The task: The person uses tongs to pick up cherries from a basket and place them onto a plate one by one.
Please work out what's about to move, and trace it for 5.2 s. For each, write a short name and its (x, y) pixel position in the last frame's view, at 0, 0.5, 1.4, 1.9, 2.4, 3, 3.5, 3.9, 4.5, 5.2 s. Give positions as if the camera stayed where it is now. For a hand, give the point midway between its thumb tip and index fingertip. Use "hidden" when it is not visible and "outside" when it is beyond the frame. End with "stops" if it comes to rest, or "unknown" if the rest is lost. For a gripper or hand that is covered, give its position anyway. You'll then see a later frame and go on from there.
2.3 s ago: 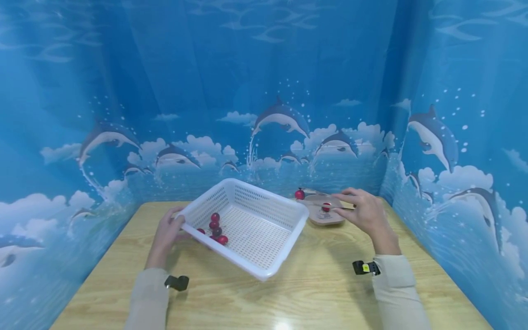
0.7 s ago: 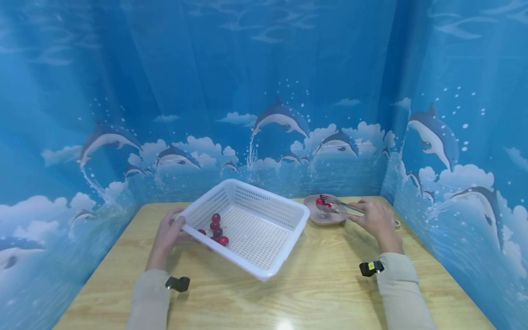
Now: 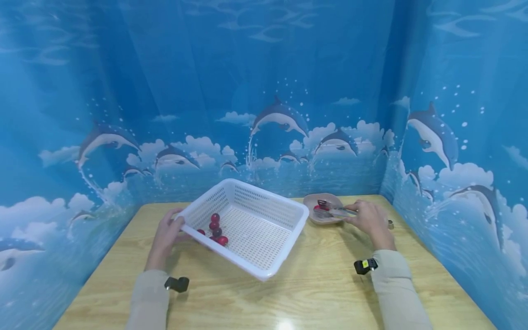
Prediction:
metal tongs: (348, 212) (346, 212) (348, 208) (349, 206) (337, 205) (318, 209) (310, 214) (294, 216) (262, 210) (246, 214)
right hand: (344, 214) (345, 214) (346, 210) (344, 207) (334, 207) (313, 212) (308, 216) (292, 219) (260, 213) (247, 217)

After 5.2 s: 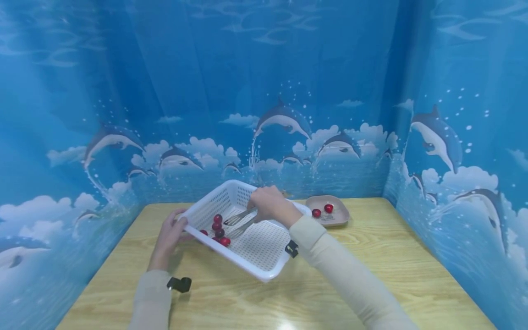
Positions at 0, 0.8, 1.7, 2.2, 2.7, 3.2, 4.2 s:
metal tongs: (249, 215) (240, 221) (242, 214) (253, 205) (267, 205) (282, 211) (290, 218)
red cherry: (225, 242) (225, 242) (220, 232) (226, 221) (233, 216) (245, 217) (249, 220)
right hand: (249, 218) (242, 221) (244, 214) (253, 208) (266, 208) (279, 215) (287, 220)

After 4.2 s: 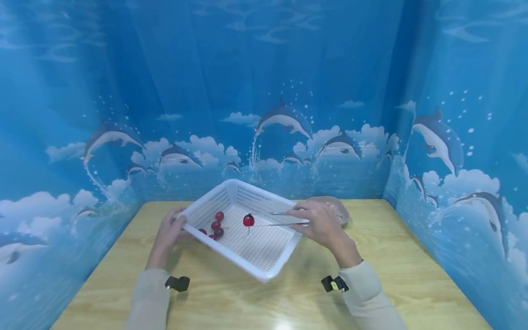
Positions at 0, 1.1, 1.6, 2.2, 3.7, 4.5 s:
metal tongs: (290, 218) (316, 206) (330, 200) (348, 201) (350, 212) (348, 213)
red cherry: (248, 220) (275, 201) (292, 194) (311, 190) (320, 201) (320, 203)
right hand: (287, 221) (314, 209) (330, 204) (347, 203) (348, 212) (345, 213)

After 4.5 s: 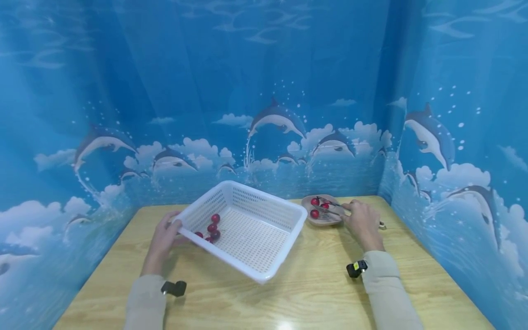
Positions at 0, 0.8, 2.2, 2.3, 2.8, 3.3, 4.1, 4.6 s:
metal tongs: (343, 211) (347, 207) (321, 203) (321, 203) (315, 205) (306, 208) (277, 203) (265, 202)
right hand: (341, 211) (343, 207) (319, 205) (318, 206) (312, 209) (304, 211) (271, 205) (260, 204)

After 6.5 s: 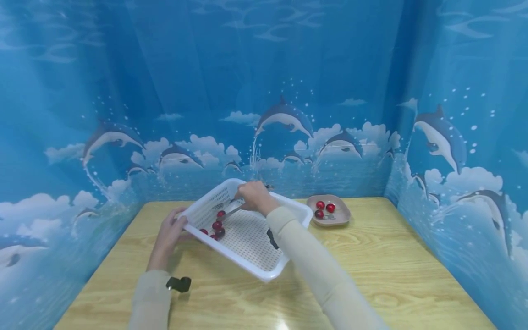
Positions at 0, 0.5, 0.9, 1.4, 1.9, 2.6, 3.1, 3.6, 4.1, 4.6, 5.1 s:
metal tongs: (238, 202) (239, 203) (236, 201) (236, 197) (237, 192) (260, 196) (276, 199) (285, 203) (292, 210) (298, 216) (303, 214)
red cherry: (221, 215) (221, 216) (219, 213) (215, 210) (211, 202) (226, 203) (239, 204) (246, 206) (252, 213) (256, 217) (261, 215)
right hand: (236, 204) (238, 206) (236, 204) (234, 200) (236, 195) (259, 198) (273, 203) (282, 206) (289, 213) (293, 220) (299, 217)

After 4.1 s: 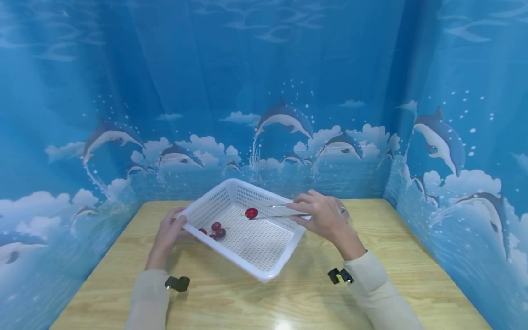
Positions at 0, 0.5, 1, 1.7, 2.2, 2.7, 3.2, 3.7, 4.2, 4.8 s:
metal tongs: (291, 211) (297, 217) (302, 215) (321, 208) (335, 204) (347, 204) (356, 206) (358, 210) (360, 216) (359, 219)
red cherry: (251, 213) (255, 217) (261, 215) (281, 203) (296, 198) (309, 194) (321, 196) (324, 201) (329, 204) (331, 207)
right hand: (288, 213) (292, 220) (298, 218) (318, 210) (332, 207) (342, 206) (353, 209) (355, 213) (358, 217) (357, 220)

